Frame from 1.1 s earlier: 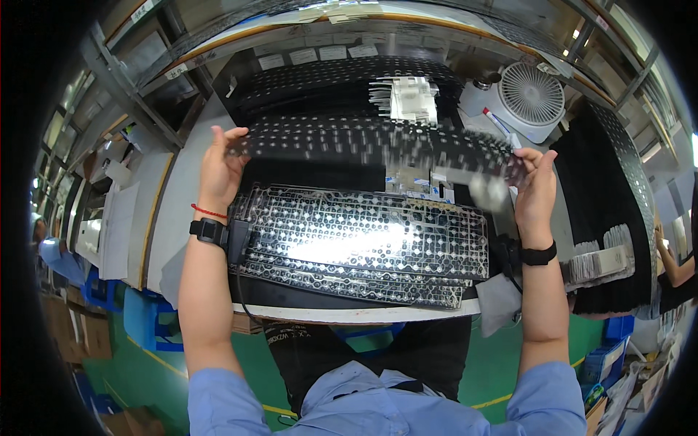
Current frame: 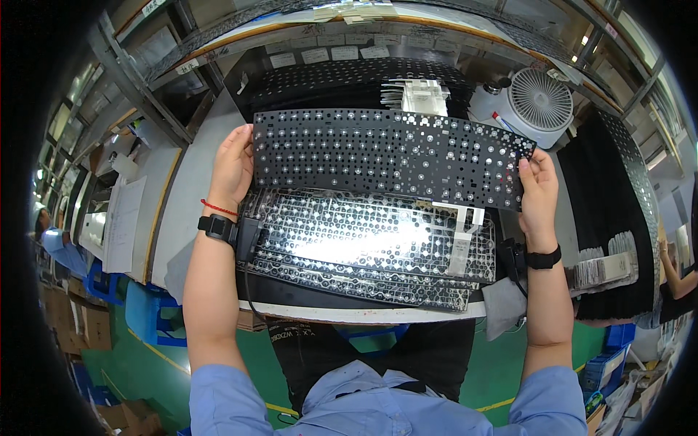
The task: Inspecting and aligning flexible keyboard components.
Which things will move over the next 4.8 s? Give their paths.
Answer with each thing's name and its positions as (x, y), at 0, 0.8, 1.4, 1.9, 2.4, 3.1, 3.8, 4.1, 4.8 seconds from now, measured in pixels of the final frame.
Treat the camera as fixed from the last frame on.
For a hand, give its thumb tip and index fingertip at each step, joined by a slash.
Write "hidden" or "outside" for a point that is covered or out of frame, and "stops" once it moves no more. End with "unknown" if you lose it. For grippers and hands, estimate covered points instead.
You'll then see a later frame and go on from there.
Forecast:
black perforated keyboard membrane with ribbon cables: (393, 155) (390, 155) (390, 152) (403, 156) (406, 155) (404, 136) (375, 100) (355, 93) (355, 93)
shiny keyboard membrane with silver circuit traces: (373, 234) (373, 234) (373, 234) (373, 234) (373, 234) (373, 234) (373, 234) (373, 234) (377, 205)
left hand: (246, 129)/(260, 126) (286, 154)/(283, 134) (261, 133)/(279, 133) (243, 128)/(250, 125) (235, 128)/(243, 129) (261, 132)/(274, 132) (244, 129)/(258, 125) (235, 129)/(246, 121) (271, 141)/(279, 134)

